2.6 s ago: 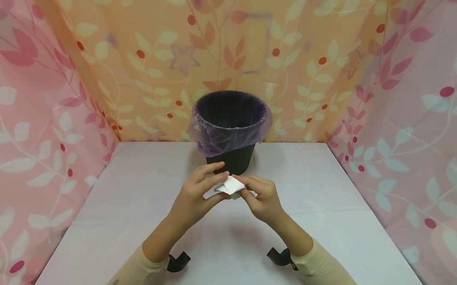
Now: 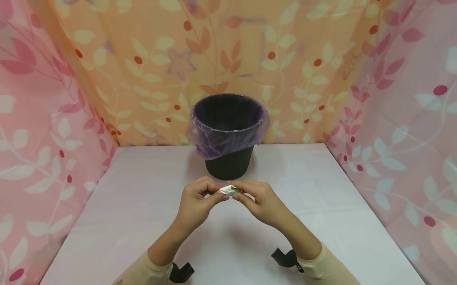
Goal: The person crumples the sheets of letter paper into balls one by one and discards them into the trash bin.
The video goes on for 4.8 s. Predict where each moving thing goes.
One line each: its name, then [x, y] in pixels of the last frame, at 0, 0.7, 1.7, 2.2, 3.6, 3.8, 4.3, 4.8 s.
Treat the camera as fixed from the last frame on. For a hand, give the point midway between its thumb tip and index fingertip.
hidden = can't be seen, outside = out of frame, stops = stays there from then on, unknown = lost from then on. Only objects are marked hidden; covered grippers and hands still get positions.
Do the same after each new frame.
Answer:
crumpled white and green letter paper: [229, 190] [229, 188] [237, 177] [239, 173] [248, 165] [250, 162] [259, 146] [262, 123]
left hand: [225, 198] [229, 191] [208, 166] [198, 138] [205, 116] [205, 117] unknown
right hand: [229, 193] [234, 192] [243, 181] [245, 179] [256, 169] [259, 166] [267, 149] [270, 123]

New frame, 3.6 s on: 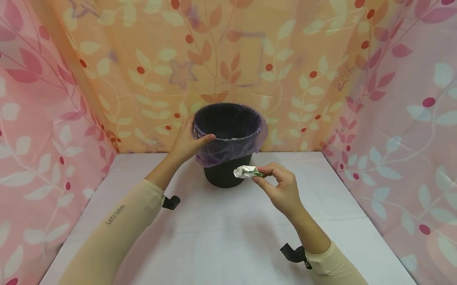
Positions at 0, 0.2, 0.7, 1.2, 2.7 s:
crumpled white and green letter paper: [247, 172] [249, 169] [258, 153] [260, 131] [241, 95]
right hand: [254, 176] [257, 173] [265, 156] [268, 131] [247, 90]

